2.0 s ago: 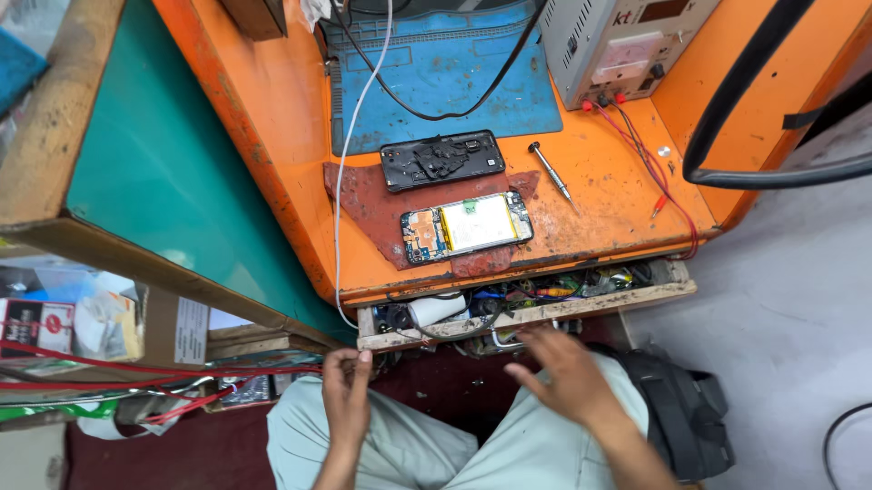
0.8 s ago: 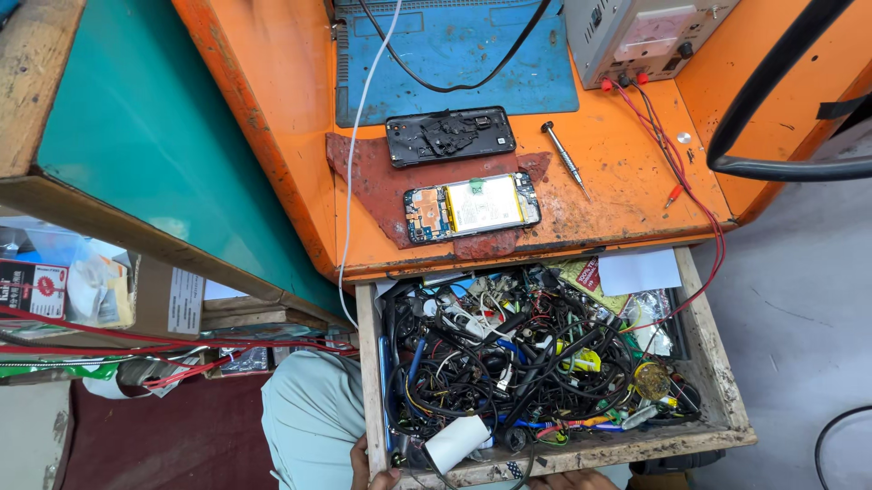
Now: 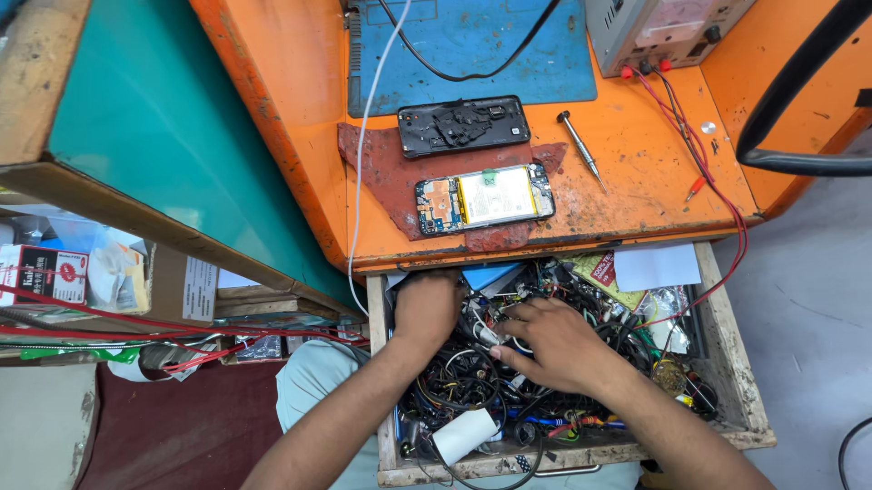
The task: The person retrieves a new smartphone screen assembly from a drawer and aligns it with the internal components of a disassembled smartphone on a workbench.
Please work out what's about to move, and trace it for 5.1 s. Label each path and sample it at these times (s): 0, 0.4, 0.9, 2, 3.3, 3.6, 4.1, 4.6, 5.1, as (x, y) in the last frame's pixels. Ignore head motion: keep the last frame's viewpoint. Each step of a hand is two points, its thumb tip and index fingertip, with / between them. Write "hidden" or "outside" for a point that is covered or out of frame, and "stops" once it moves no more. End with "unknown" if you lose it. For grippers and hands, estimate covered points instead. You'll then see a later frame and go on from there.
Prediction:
blue phone back cover: (488, 275) (488, 275) (488, 275) (488, 275) (488, 275) (488, 275) (488, 275) (517, 323) (501, 334)
yellow and red packet: (605, 275) (605, 275) (605, 275) (605, 275) (605, 275) (624, 270) (650, 317) (662, 337) (692, 321)
white battery with orange tape: hidden hidden hidden (459, 284) (444, 282) (449, 302) (447, 302) hidden hidden
black and white phone part: hidden hidden hidden (504, 299) (495, 289) (495, 308) (495, 308) (519, 272) (479, 288)
left hand: (454, 291)/(453, 281) (472, 303)/(463, 274) (480, 300)/(471, 276) (439, 338)/(437, 314) (444, 310)/(461, 294) (443, 345)/(462, 329) (435, 343)/(460, 323) (534, 284)/(496, 241) (491, 321)/(450, 261)
right hand: (496, 358)/(501, 330) (494, 357)/(497, 325) (498, 356)/(501, 328) (539, 354)/(521, 329) (549, 348)/(565, 329) (527, 313)/(531, 263) (563, 363)/(583, 298) (553, 398)/(569, 312) (547, 388)/(574, 311)

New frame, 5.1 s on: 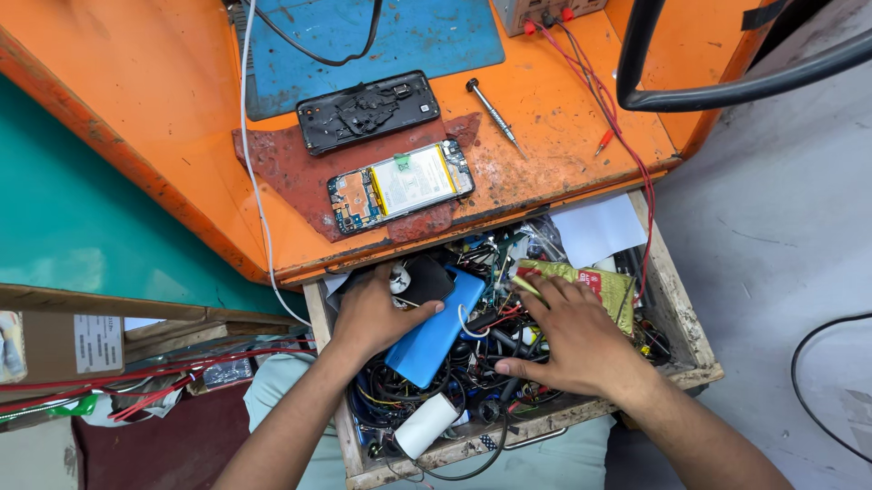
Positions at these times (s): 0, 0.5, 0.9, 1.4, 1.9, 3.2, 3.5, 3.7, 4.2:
smartphone screen assembly: hidden hidden hidden (471, 305) (465, 313) (427, 320) (430, 318) (426, 318) (422, 294)
crumpled clear plastic wrap: hidden hidden hidden (465, 300) (461, 315) (591, 262) (501, 273) (481, 257) hidden
cotton swab: hidden hidden hidden (494, 292) (493, 303) (455, 320) (457, 317) (453, 319) (449, 295)
blue phone back cover: (436, 327) (446, 304) (448, 294) (428, 301) (410, 308) hidden hidden hidden hidden
yellow and red packet: (578, 293) (550, 290) stops
black and white phone part: (420, 280) (443, 262) (436, 258) (436, 258) (436, 258) hidden hidden hidden hidden
left hand: (439, 311)/(392, 256) (454, 282)/(427, 237) (456, 311)/(435, 245) (453, 324)/(445, 282) (451, 355)/(462, 318) (417, 352)/(406, 296) (416, 355)/(407, 299) (410, 359)/(402, 304) (399, 331)/(394, 279)
right hand: (500, 370)/(521, 286) (506, 237)/(521, 232) (532, 240)/(532, 246) (486, 331)/(498, 324) (512, 338)/(492, 319) (591, 250)/(599, 251) (526, 317)/(531, 268) (490, 379)/(494, 356) (482, 429)/(474, 428)

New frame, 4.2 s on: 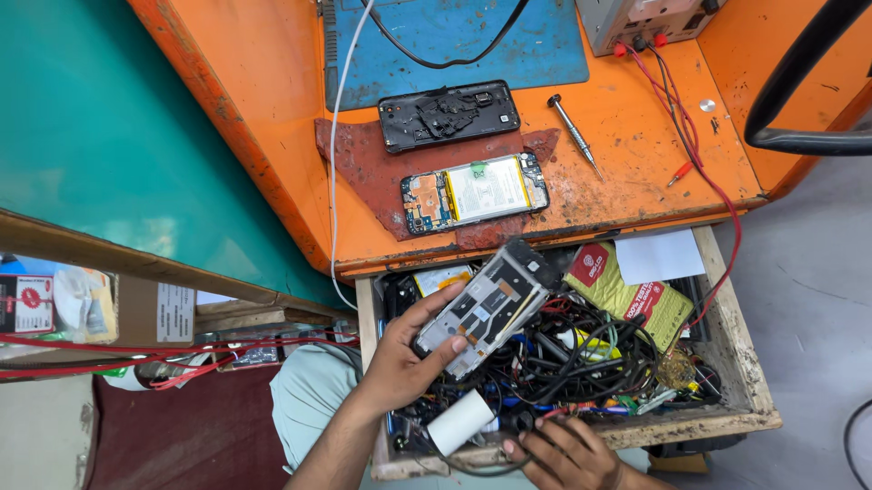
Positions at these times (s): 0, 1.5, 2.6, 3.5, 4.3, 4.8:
wooden drawer: (559, 359) (548, 287) stops
smartphone screen assembly: (486, 308) (556, 274) (548, 266) (536, 270) (525, 279) (535, 274)
cotton swab: (515, 312) (576, 302) (553, 295) (548, 296) (530, 305) (537, 299)
left hand: (461, 342)/(459, 289) (464, 278)/(452, 235) (499, 274)/(487, 245) (532, 256)/(531, 242) (512, 250)/(503, 237) (511, 264)/(519, 242)
right hand: (524, 450)/(516, 449) (544, 327)/(553, 218) (526, 311)/(561, 236) (514, 316)/(535, 222) (502, 315)/(516, 233) (508, 317)/(517, 233)

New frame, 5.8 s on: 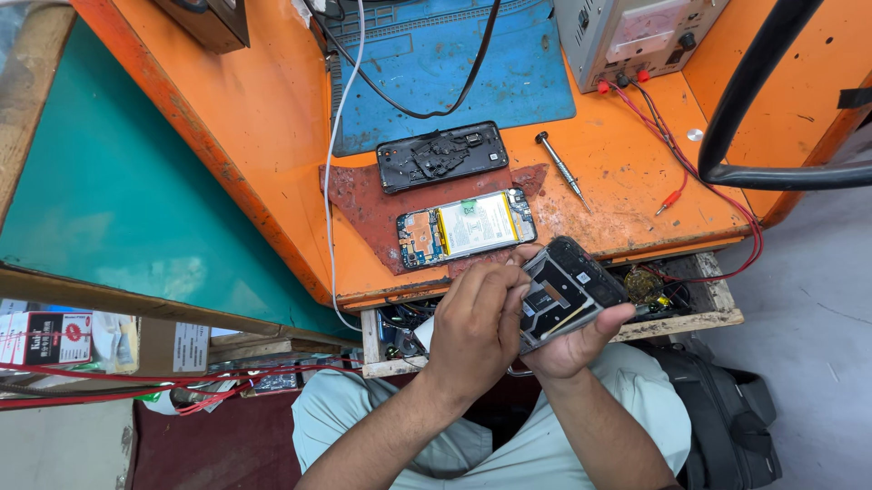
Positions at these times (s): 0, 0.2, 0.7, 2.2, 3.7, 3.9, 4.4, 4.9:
smartphone screen assembly: (548, 299) (544, 291) (537, 294) (534, 278) (580, 276) (562, 287) (576, 248) (556, 256)
clear protective film: (550, 302) (546, 295) (537, 299) (534, 288) (573, 284) (555, 291) (581, 283) (564, 301)
cotton swab: (568, 317) (560, 313) (545, 316) (553, 297) (599, 300) (579, 310) (578, 304) (576, 297)
left hand: (522, 287)/(519, 281) (517, 282)/(514, 273) (516, 269)/(515, 251) (538, 256)/(511, 243) (565, 298)/(548, 261) (557, 291)/(539, 256) (548, 295)/(543, 292) (538, 287)/(531, 284)
right hand: (634, 314)/(546, 253) (623, 308)/(537, 246) (600, 329)/(531, 247) (605, 292)/(539, 243) (676, 290)/(563, 232) (651, 309)/(556, 235) (659, 275)/(550, 218) (639, 265)/(518, 229)

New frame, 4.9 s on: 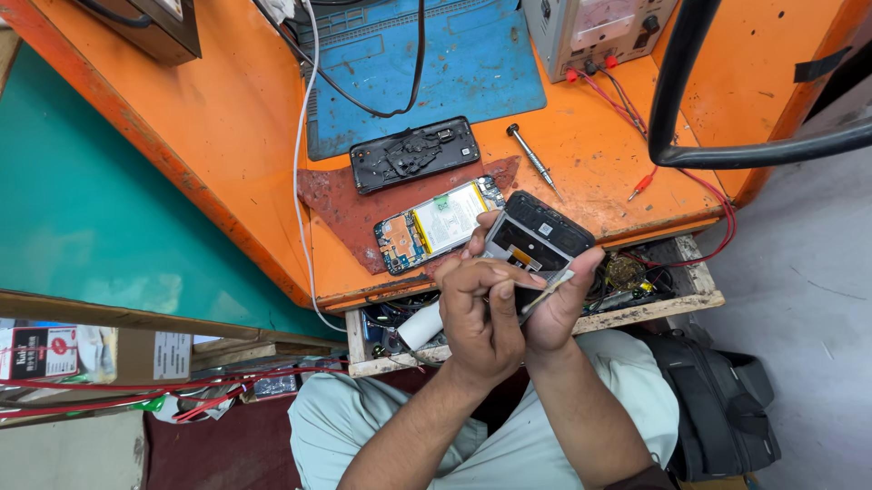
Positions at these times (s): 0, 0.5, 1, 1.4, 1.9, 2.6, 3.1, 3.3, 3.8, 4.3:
smartphone screen assembly: (531, 250) (530, 256) (581, 238) (598, 241) (554, 303) (569, 292) (518, 235) (492, 190) (488, 189) (484, 188)
clear protective film: (542, 294) (516, 316) (461, 327) (467, 331) hidden hidden (478, 324) stops
cotton swab: (548, 290) (559, 316) (464, 392) hidden hidden hidden hidden hidden hidden hidden
left hand: (511, 281)/(504, 279) (496, 291)/(495, 288) (464, 321)/(463, 313) (500, 308)/(497, 294) (522, 292)/(514, 270) (521, 310)/(519, 304) (438, 263)/(434, 260) (432, 228)/(427, 228) (417, 227)/(410, 224) (411, 238)/(406, 235)
right hand: (612, 255)/(495, 225) (610, 232)/(497, 218) (684, 223)/(565, 195) (706, 258)/(587, 198) (593, 386)/(535, 254) (613, 373)/(555, 241) (479, 288)/(476, 193) (470, 248)/(436, 165) (448, 252)/(415, 194) (442, 238)/(425, 208)

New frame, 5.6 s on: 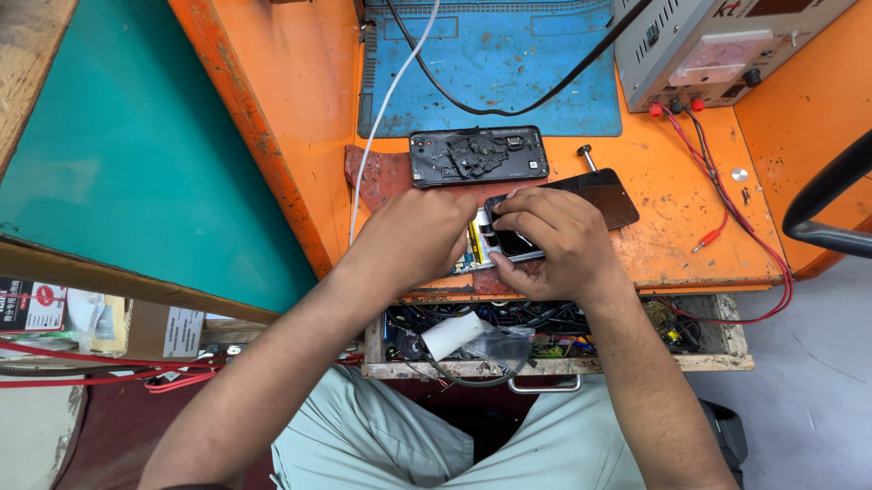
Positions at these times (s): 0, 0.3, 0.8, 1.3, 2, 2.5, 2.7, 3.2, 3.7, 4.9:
smartphone screen assembly: (561, 215) (560, 211) (560, 211) (562, 212) (557, 215) (551, 216) (540, 223) (551, 209) (568, 201) hidden
left hand: (458, 231)/(453, 221) (456, 251)/(445, 254) (457, 249)/(461, 254) (463, 242)/(467, 234) (475, 270)/(455, 237) (473, 272)/(448, 237) (475, 270)/(448, 242) (471, 272)/(462, 244) (470, 268)/(466, 230) (467, 271)/(463, 249)
right hand: (492, 251)/(502, 227) (496, 254)/(509, 231) (687, 269)/(674, 231) (685, 268)/(669, 222) (501, 251)/(504, 217) (505, 254)/(499, 211) (496, 265)/(490, 219) (500, 248)/(483, 238) (526, 229)/(505, 219) (603, 219)/(606, 165)

